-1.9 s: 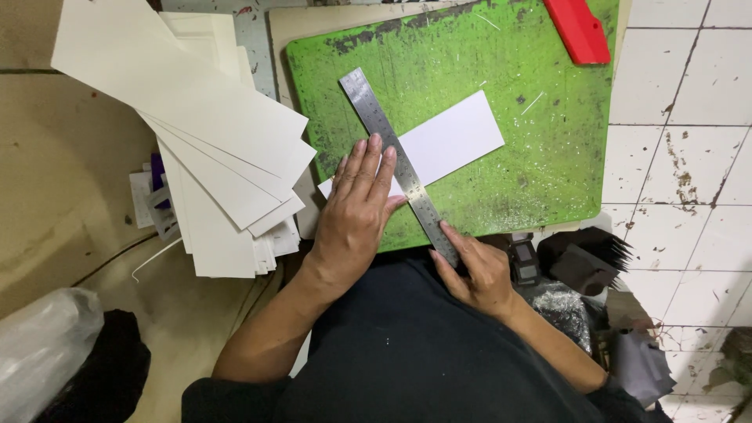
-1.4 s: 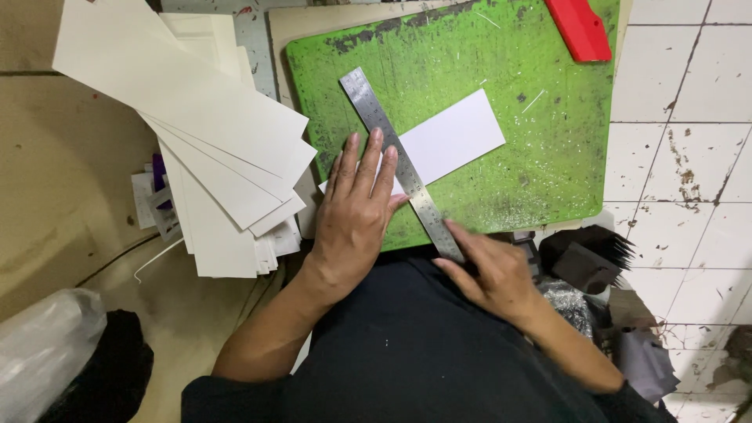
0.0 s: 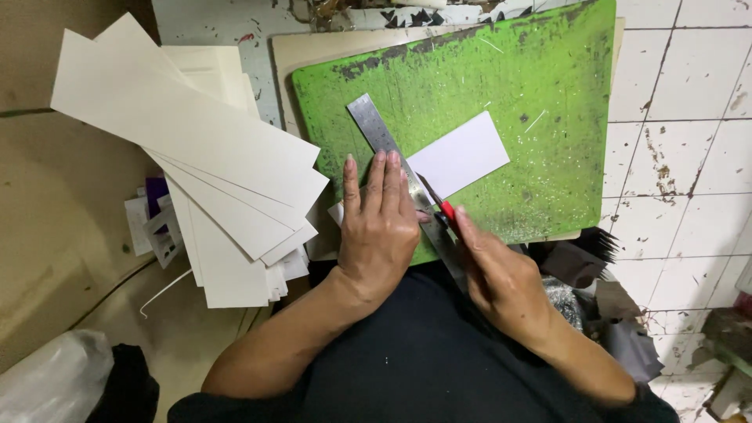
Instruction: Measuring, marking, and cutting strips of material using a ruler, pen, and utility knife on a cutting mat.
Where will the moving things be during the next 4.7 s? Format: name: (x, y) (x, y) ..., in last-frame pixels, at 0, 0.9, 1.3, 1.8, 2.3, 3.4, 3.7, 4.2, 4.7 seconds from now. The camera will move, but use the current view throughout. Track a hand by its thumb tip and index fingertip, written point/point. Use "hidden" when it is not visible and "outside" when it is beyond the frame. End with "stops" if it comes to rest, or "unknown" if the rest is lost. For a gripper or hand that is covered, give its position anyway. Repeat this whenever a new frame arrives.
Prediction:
red utility knife: (452, 220) (464, 273) (464, 273) (473, 259) (447, 206) (462, 247) (481, 239) (441, 201) (446, 217)
left hand: (428, 208)/(404, 173) (432, 216)/(405, 174) (432, 215)/(404, 173) (430, 217)/(407, 174) (423, 209)/(405, 174) (432, 200)/(404, 175) (427, 196)/(404, 175) (413, 194)/(404, 175) (413, 190)/(403, 173)
right hand: (470, 255)/(453, 209) (451, 273)/(452, 242) (452, 273)/(453, 243) (466, 265)/(475, 231) (464, 245)/(449, 202) (489, 305)/(469, 249) (508, 293)/(490, 244) (472, 250)/(440, 197) (481, 276)/(449, 217)

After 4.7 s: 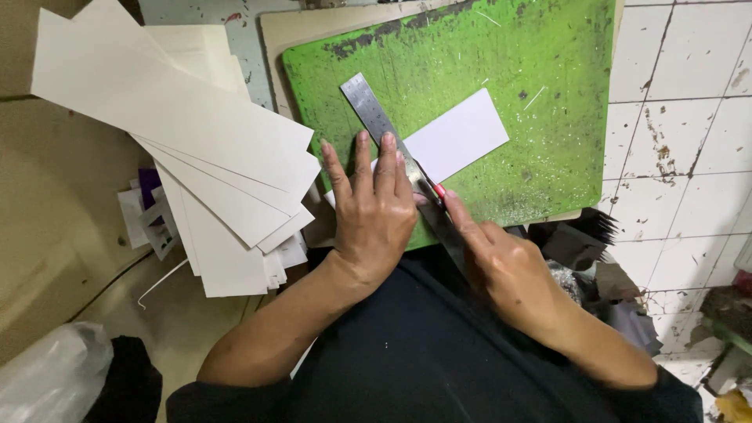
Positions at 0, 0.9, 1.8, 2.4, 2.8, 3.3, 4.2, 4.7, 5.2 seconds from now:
red utility knife: (444, 197) (453, 195) (457, 225) (466, 207) (430, 174) (463, 232) (447, 208) (439, 189) (445, 207)
left hand: (410, 170)/(400, 153) (426, 199)/(398, 156) (397, 161)/(399, 152) (432, 198)/(398, 154) (402, 173)/(400, 157) (424, 190)/(399, 154) (418, 191)/(398, 157) (399, 174)/(401, 161) (425, 195)/(399, 157)
right hand: (481, 256)/(448, 196) (479, 244)/(456, 194) (491, 293)/(465, 224) (490, 261)/(477, 212) (475, 223)/(429, 171) (493, 290)/(471, 232) (478, 267)/(453, 208) (477, 247)/(451, 193) (486, 267)/(452, 209)

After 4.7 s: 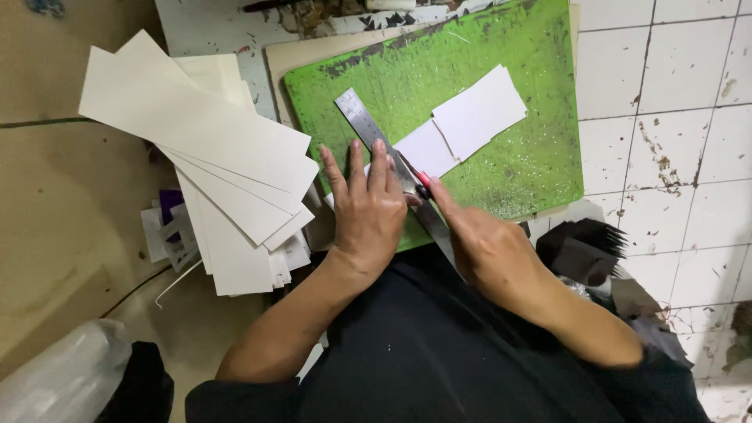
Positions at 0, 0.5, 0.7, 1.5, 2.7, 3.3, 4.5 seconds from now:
steel ruler: (411, 188) (408, 185) (409, 188) (415, 197) (415, 197) (415, 197) (488, 151)
red utility knife: (428, 183) (435, 200) (452, 221) (546, 129) (559, 140) stops
small stack of white cards: (367, 194) (367, 194) (367, 194) (367, 194) (395, 195) (377, 189) (397, 209)
bunch of white card offcuts: (479, 113) (479, 113) (479, 113) (504, 117) (663, 217) (579, 219) hidden
tan rubber band: hidden hidden hidden (344, 200) hidden hidden (391, 235)
left hand: (389, 169)/(391, 158) (415, 190)/(389, 154) (420, 197)/(390, 157) (480, 145)/(461, 116) (428, 216)/(415, 162) (404, 213)/(381, 160) (389, 204)/(388, 195)
right hand: (467, 235)/(437, 182) (477, 254)/(441, 199) (485, 269)/(459, 220) (539, 161)/(554, 118) (655, 238)/(660, 237) (591, 245)/(599, 241) (488, 209)/(495, 191)

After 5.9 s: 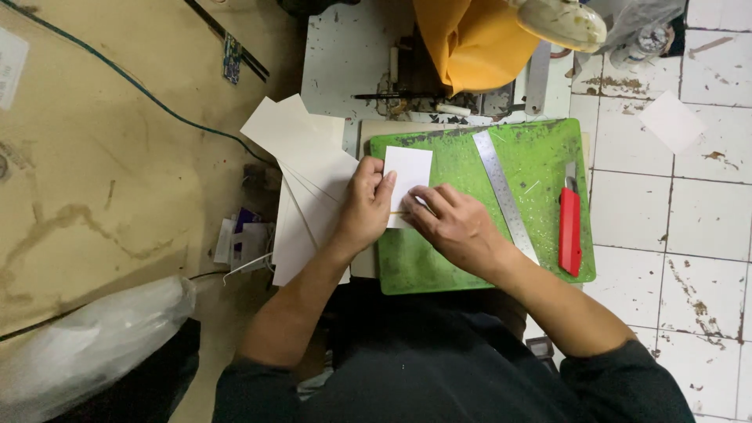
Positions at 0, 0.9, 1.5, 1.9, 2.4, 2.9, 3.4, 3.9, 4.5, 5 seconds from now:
small stack of white cards: (407, 183) (406, 190) (384, 113) (360, 53) (359, 77) stops
bunch of long white card strips: (305, 159) (305, 159) (305, 159) (305, 159) (305, 159) (315, 175) (450, 199) (408, 218) (443, 214) (446, 214)
left hand: (394, 170)/(395, 172) (391, 183)/(389, 183) (364, 102)/(363, 109) (345, 42)/(348, 46) (320, 63)/(301, 50) (324, 231)/(292, 201) (415, 253)/(395, 212) (435, 239)/(399, 205) (446, 239)/(437, 221) (445, 240)/(436, 222)
right hand: (410, 210)/(408, 203) (407, 233)/(409, 233) (393, 259)/(395, 254) (443, 261)/(443, 261) (451, 237)/(445, 215) (345, 218)/(345, 211) (468, 262)/(476, 251) (434, 284)/(430, 247) (446, 270)/(446, 244) (445, 267)/(443, 243)

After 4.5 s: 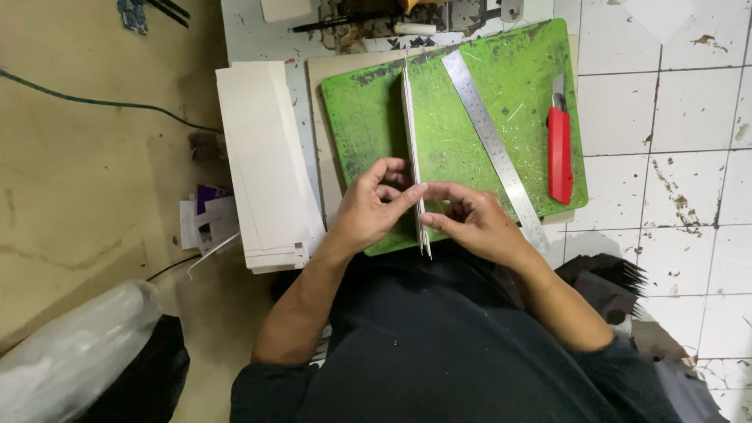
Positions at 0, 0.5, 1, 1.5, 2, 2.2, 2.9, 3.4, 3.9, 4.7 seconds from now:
bunch of long white card strips: (415, 159) (421, 156) (422, 159) (423, 160) (427, 158) (427, 159) (430, 160) (429, 161) (433, 154) (432, 155)

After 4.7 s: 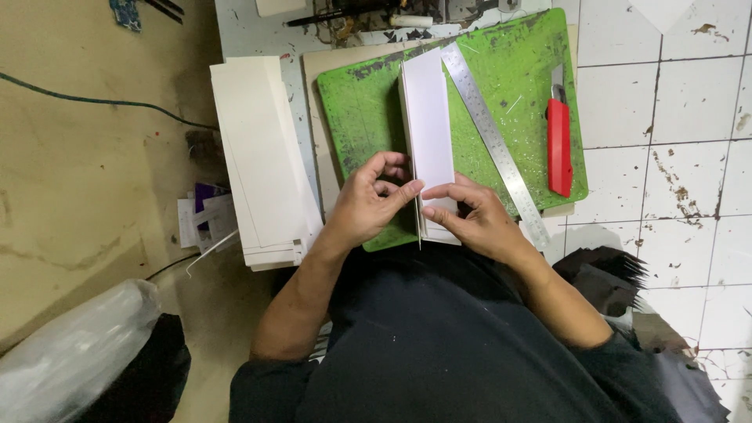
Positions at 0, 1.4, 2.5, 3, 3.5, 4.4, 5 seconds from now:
bunch of long white card strips: (429, 148) (420, 149) (439, 145) (404, 136) (419, 186) (421, 204) (446, 215)
single small white card: hidden hidden outside (399, 189) (409, 197) (417, 204) (442, 216)
left hand: (418, 184)/(407, 162) (428, 187)/(409, 161) outside (382, 173)/(362, 157) (419, 208)/(402, 209) (431, 243)/(432, 168) (428, 244)/(441, 174)
right hand: (421, 211)/(416, 196) (436, 193)/(429, 153) (460, 178)/(453, 150) (442, 195)/(427, 160) (402, 225)/(438, 159) (423, 246)/(444, 144) (433, 263)/(426, 224)

